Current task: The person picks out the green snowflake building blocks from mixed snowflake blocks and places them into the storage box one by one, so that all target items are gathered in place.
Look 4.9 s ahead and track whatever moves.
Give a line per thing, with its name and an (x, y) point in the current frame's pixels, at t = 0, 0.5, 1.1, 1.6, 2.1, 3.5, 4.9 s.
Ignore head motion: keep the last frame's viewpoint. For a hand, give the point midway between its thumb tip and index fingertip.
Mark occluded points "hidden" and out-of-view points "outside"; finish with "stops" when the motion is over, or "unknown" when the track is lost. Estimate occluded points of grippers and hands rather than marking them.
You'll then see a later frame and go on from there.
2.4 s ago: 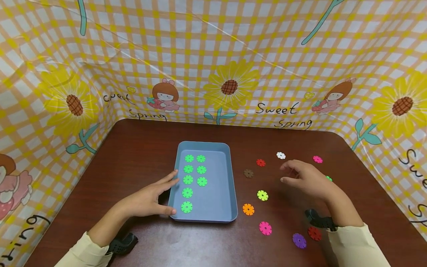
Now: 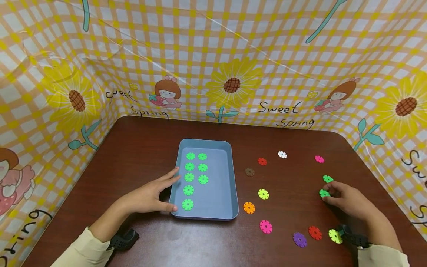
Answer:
green snowflake block: (325, 194) (319, 190) (313, 188) (305, 187) (297, 187) (267, 181) (223, 184)
right hand: (330, 193) (325, 190) (319, 188) (312, 187) (304, 186) (277, 183) (232, 185)

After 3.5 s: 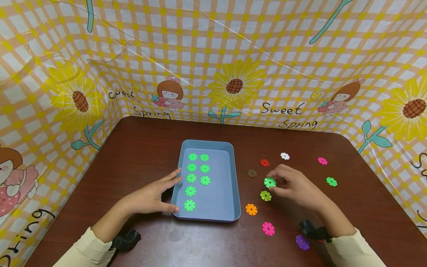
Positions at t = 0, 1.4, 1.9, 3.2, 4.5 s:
green snowflake block: (270, 182) (225, 185) (214, 186) (205, 192) (206, 192)
right hand: (279, 184) (234, 186) (224, 188) (215, 192) (250, 172)

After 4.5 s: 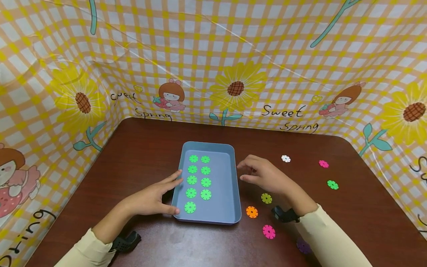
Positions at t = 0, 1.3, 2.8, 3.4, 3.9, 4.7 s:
right hand: (250, 174) (315, 172) (340, 184) (341, 186) (340, 186) (337, 183)

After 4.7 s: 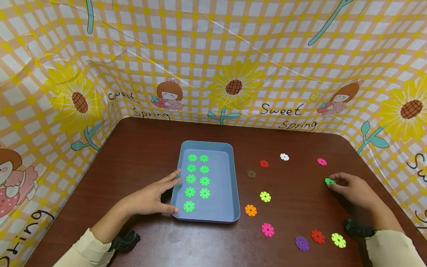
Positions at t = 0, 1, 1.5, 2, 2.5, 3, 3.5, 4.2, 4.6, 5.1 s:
green snowflake block: (330, 181) (301, 171) (283, 170) (265, 171) (247, 175) (232, 180) (218, 191) (207, 203) (205, 207) (205, 208)
right hand: (335, 181) (308, 171) (290, 170) (274, 173) (257, 178) (242, 184) (228, 193) (217, 205) (215, 207) (215, 208)

